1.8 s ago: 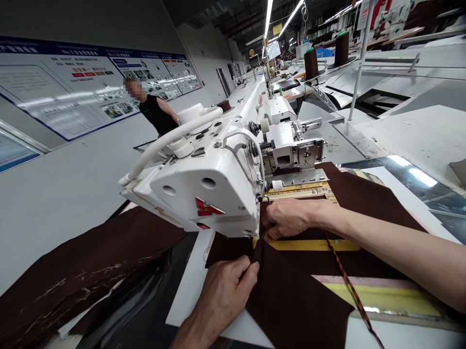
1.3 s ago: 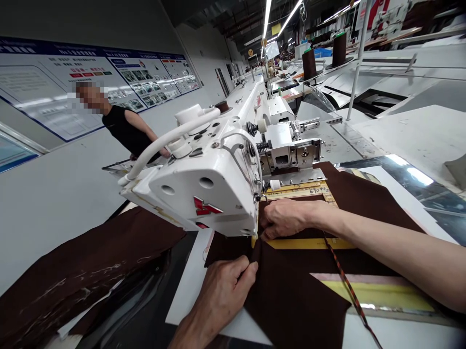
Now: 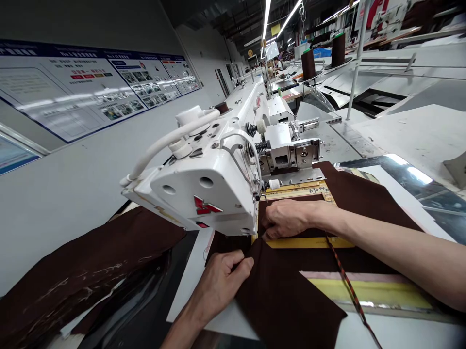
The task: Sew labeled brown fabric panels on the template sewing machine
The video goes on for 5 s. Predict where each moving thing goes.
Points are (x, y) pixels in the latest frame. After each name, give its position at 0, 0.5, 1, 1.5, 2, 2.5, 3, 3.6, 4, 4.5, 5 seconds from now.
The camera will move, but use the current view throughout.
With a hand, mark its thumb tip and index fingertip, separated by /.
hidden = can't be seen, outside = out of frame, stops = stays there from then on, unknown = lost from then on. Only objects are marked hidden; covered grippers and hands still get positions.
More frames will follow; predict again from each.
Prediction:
small brown fabric piece: (284, 298) (286, 296) (286, 297) (287, 297) (286, 298) (281, 301) (296, 317) (278, 313) (259, 298) stops
left hand: (250, 259)/(230, 274) (250, 260)/(231, 275) (251, 260)/(233, 277) (250, 261)/(232, 278) (250, 259)/(230, 274) (243, 254)/(237, 251) (285, 278)/(288, 280) (271, 269)/(267, 279) (253, 250)/(247, 269) stops

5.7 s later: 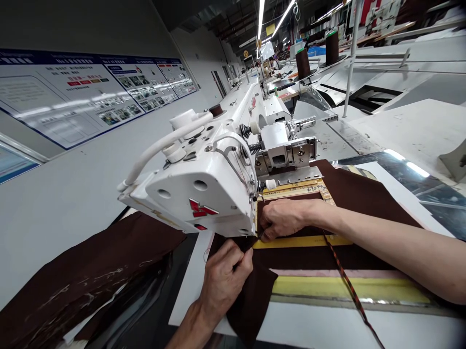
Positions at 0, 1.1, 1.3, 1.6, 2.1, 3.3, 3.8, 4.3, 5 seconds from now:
small brown fabric piece: (255, 299) outside outside outside outside outside outside outside outside
thread snips on a braided cord: (261, 233) (306, 217) (335, 222) (350, 238) stops
left hand: (247, 251)/(242, 272) outside (219, 344)/(214, 314) outside outside outside/(263, 340) outside outside outside
right hand: (269, 242)/(272, 238) (302, 223)/(313, 218) (339, 229)/(340, 218) outside/(287, 329) outside outside outside outside outside

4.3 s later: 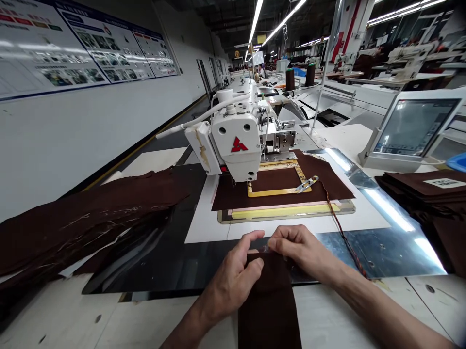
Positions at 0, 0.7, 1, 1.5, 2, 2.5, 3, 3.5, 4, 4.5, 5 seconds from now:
small brown fabric piece: (268, 302) (274, 293) (258, 287) (272, 282) (281, 294) (284, 298) (286, 304) (287, 306) (287, 313) (292, 318) (295, 322)
left hand: (260, 259)/(264, 234) (254, 252)/(258, 234) (248, 244)/(251, 233) (249, 245)/(252, 237) (253, 254)/(259, 250) (255, 256)/(263, 253) (255, 252)/(262, 253) (254, 262)/(258, 263) (251, 261)/(258, 268) (256, 262)/(263, 262) (253, 266)/(256, 277)
right hand: (270, 241)/(277, 254) (280, 233)/(285, 246) (330, 198)/(333, 223) (268, 243)/(265, 257) (270, 248)/(262, 256) (270, 252)/(267, 261) (267, 260)/(271, 267) (267, 259)/(258, 262) (269, 265)/(270, 274) (268, 266)/(266, 274) (268, 275)/(271, 280)

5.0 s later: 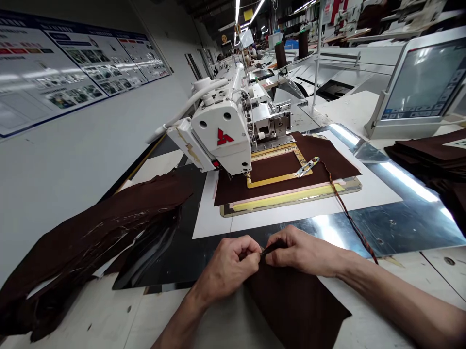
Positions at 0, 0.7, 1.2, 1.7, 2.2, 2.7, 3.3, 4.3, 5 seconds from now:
small brown fabric piece: (297, 304) (303, 306) (295, 300) (296, 299) (307, 304) (307, 309) stops
left hand: (255, 255)/(258, 265) (257, 255)/(259, 266) (255, 257)/(261, 262) (256, 257)/(262, 270) (254, 247)/(256, 257) (258, 269)/(266, 269) (256, 252)/(259, 263) (253, 248)/(250, 262) (261, 265)/(260, 274)
right hand: (268, 263)/(272, 267) (273, 264)/(274, 269) (271, 262)/(271, 265) (272, 265)/(271, 267) (277, 264)/(285, 266) (276, 272)/(287, 275) (274, 266)/(286, 268) (278, 277)/(289, 278) (279, 277)/(288, 278)

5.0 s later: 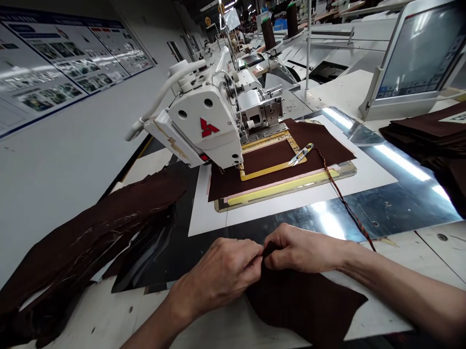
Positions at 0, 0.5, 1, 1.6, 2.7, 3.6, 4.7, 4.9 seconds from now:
small brown fabric piece: (304, 300) (298, 291) (288, 289) (293, 297) (298, 297) (301, 292) (301, 298) (298, 299)
left hand: (257, 257)/(257, 266) (254, 257)/(258, 262) (251, 250)/(257, 255) (257, 253)/(258, 257) (254, 253)/(256, 259) (252, 238)/(253, 249) (251, 256)/(257, 261) (250, 255)/(255, 260)
right hand: (275, 268)/(284, 268) (266, 259)/(264, 264) (262, 252)/(267, 259) (268, 254)/(267, 260) (270, 258)/(276, 261) (273, 246)/(281, 249) (267, 264)/(278, 266) (265, 261)/(272, 267)

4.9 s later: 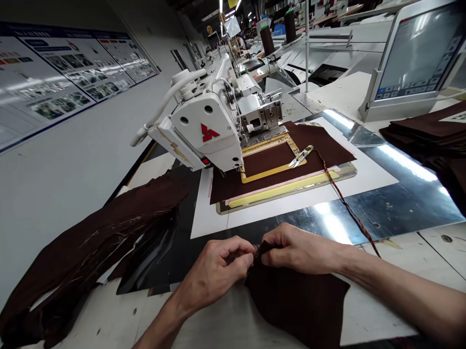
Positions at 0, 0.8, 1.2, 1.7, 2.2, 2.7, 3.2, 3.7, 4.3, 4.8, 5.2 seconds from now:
small brown fabric piece: (299, 301) (298, 294) (306, 315) (299, 301) (299, 303) (299, 305) (300, 308) (302, 311) (305, 314) (307, 304) (308, 308)
left hand: (250, 257)/(256, 262) (251, 246)/(253, 255) (218, 231)/(219, 240) (258, 257)/(258, 264) (256, 255)/(258, 265) (251, 262)/(259, 263) (242, 244)/(244, 254) (257, 264)/(254, 278) (253, 262)/(252, 275) (247, 241)/(248, 248) (263, 270)/(265, 256)
right hand: (265, 263)/(273, 269) (269, 252)/(279, 256) (275, 272)/(288, 272) (269, 264)/(283, 266) (269, 266)/(283, 267) (269, 264)/(282, 268) (272, 273)/(288, 273) (274, 276)/(284, 278) (274, 275)/(286, 277) (275, 268)/(290, 270) (278, 270)/(296, 269)

